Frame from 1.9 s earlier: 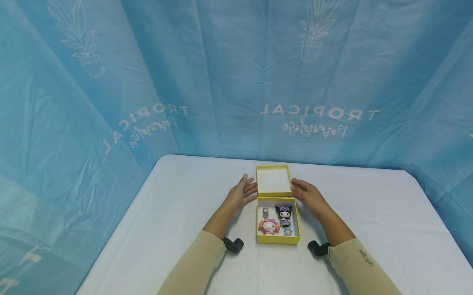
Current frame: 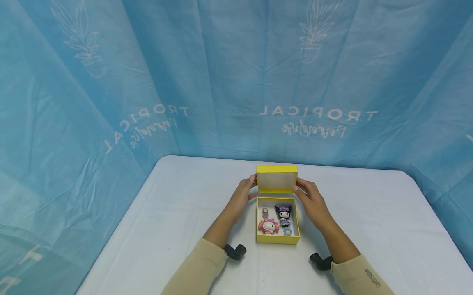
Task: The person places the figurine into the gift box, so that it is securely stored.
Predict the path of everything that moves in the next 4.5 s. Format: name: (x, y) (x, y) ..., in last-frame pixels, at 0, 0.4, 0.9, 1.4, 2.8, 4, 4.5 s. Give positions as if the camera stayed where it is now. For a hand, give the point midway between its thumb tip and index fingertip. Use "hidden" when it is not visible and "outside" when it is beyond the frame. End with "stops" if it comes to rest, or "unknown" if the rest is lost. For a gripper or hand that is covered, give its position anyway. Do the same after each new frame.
yellow gift box lid: (276, 179) (278, 180) (279, 186) (279, 191) (278, 207) (278, 216) (277, 214)
left hand: (248, 174) (251, 176) (251, 181) (253, 188) (253, 209) (255, 218) (254, 215)
right hand: (286, 182) (289, 184) (288, 187) (288, 193) (288, 208) (289, 215) (287, 214)

